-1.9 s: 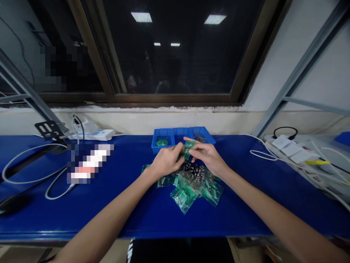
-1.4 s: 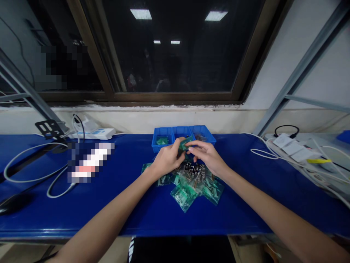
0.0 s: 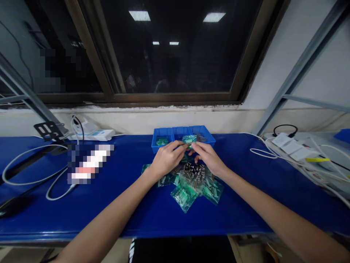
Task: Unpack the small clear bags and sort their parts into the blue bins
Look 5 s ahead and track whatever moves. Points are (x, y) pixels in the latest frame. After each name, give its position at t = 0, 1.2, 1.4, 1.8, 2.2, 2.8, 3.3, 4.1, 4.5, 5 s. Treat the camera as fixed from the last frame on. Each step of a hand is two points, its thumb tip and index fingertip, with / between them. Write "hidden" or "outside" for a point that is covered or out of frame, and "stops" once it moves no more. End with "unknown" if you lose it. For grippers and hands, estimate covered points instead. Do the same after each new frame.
small clear bag with green circuit board: (189, 142) (183, 160) stops
small black capacitor: hidden hidden hidden hidden (187, 157) (187, 153) (187, 154) (187, 152) stops
left hand: (184, 151)/(189, 146) (182, 155)/(184, 154) (181, 155)/(183, 155) (181, 155)/(183, 156) (179, 158)/(184, 159) (185, 155)/(188, 156) (186, 157)/(184, 157) (185, 153)/(186, 154) (184, 154)/(186, 153) (187, 154)/(186, 152)
right hand: (191, 144)/(187, 148) (189, 163)/(187, 166) (190, 162)/(187, 165) (191, 161)/(188, 165) (190, 156)/(187, 161) (188, 154)/(188, 155) (188, 155)/(187, 155) (188, 157)/(186, 158) (188, 153)/(186, 156) (189, 150)/(190, 157)

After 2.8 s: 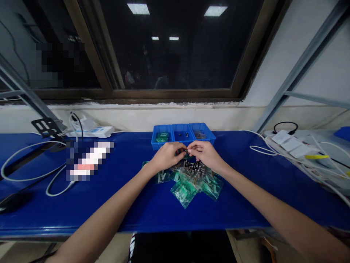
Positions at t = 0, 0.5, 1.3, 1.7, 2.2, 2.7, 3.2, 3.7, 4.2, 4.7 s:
left hand: (185, 152)/(188, 153) (185, 154)/(184, 154) (185, 150)/(186, 151) (184, 151)/(185, 150) (187, 151)/(186, 149) (183, 148)/(185, 151) (186, 146)/(189, 145) (186, 146)/(187, 145) (185, 147)/(184, 151) (186, 150)/(186, 153)

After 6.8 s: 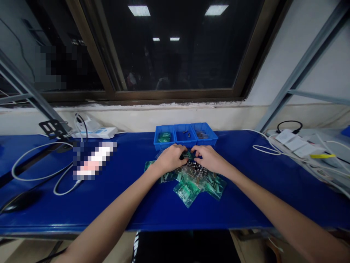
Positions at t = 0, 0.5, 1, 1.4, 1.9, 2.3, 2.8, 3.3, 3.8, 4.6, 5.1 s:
small clear bag with green circuit board: (188, 155) (190, 151) (192, 146) (190, 143) (189, 143) (188, 145) (188, 139) (191, 144) (191, 144) (185, 139) (190, 143)
left hand: (187, 158)/(188, 152) (189, 154)/(191, 151) (184, 151)/(191, 144) (185, 145)/(187, 143) (187, 150)/(188, 133) (184, 150)/(189, 141) (185, 146)/(186, 134) (185, 145)/(187, 140) (189, 154)/(192, 134) (187, 144)/(187, 130) (187, 141)/(186, 143)
right hand: (195, 159)/(190, 154) (194, 152)/(190, 148) (195, 143)/(195, 140) (195, 144)/(192, 141) (193, 144)/(199, 149) (194, 142)/(194, 147) (195, 145)/(192, 137) (191, 147)/(189, 145) (190, 149)/(189, 153) (194, 148)/(188, 140) (194, 143)/(192, 146)

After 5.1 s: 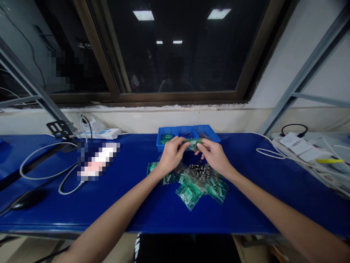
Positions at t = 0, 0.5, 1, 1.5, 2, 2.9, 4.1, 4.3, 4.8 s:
small clear bag with green circuit board: (193, 145) (167, 136) stops
small black capacitor: hidden hidden hidden (198, 159) (196, 154) (192, 149) stops
left hand: (189, 143)/(189, 145) (164, 132)/(161, 126) (180, 142)/(184, 140) (186, 153)/(190, 152) (187, 154)/(190, 152) (190, 152)/(191, 152) (190, 150)/(193, 148) (189, 149)/(192, 148) (190, 153)/(190, 154)
right hand: (197, 144)/(194, 147) (200, 152)/(196, 154) (200, 160)/(198, 161) (198, 161)/(197, 163) (197, 157)/(194, 152) (193, 151)/(193, 150) (191, 152)/(191, 156) (191, 153)/(191, 157) (193, 151)/(193, 154)

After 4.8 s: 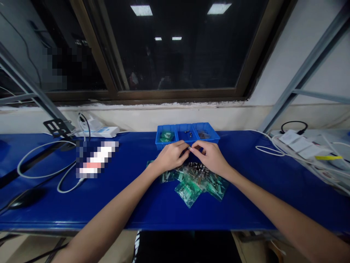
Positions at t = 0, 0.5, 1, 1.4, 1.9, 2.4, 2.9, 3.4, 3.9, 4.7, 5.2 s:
small black capacitor: (190, 147) (192, 149) (193, 149) (191, 147) (196, 142) hidden hidden hidden hidden hidden hidden
small clear bag with green board and white parts: (179, 158) (179, 158) (179, 158) (179, 158) (179, 158) (179, 158) (179, 158) (188, 155) (195, 143) (195, 144) (193, 141)
left hand: (189, 151)/(189, 151) (192, 152)/(189, 154) (191, 150)/(189, 149) (188, 148)/(191, 147) (186, 143)/(186, 143) (181, 149)/(181, 148) (183, 160)/(180, 155) (184, 156)/(186, 157) (189, 149)/(189, 140) (187, 150)/(190, 139) (186, 149)/(189, 139)
right hand: (191, 149)/(192, 152) (193, 148)/(190, 149) (191, 150)/(190, 152) (192, 148)/(193, 151) (196, 140)/(196, 140) (194, 149)/(191, 150) (190, 156)/(187, 159) (194, 155)/(189, 153) (194, 145)/(194, 147) (196, 141)/(194, 143) (198, 140)/(196, 141)

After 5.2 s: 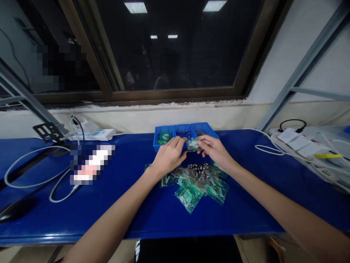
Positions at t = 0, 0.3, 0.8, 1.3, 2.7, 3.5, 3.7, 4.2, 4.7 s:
left hand: (185, 151)/(188, 141) (187, 151)/(190, 141) (191, 153)/(198, 149) (188, 143)/(188, 141) (186, 145)/(187, 142) (187, 145)/(187, 136) (189, 148)/(188, 135) (188, 144)/(184, 149) (191, 150)/(189, 141)
right hand: (197, 142)/(196, 142) (197, 142)/(197, 140) (199, 139)/(197, 143) (195, 144)/(197, 151) (198, 141)/(194, 141) (194, 145)/(195, 151) (195, 143)/(196, 144) (193, 148)/(194, 151) (193, 147)/(193, 151)

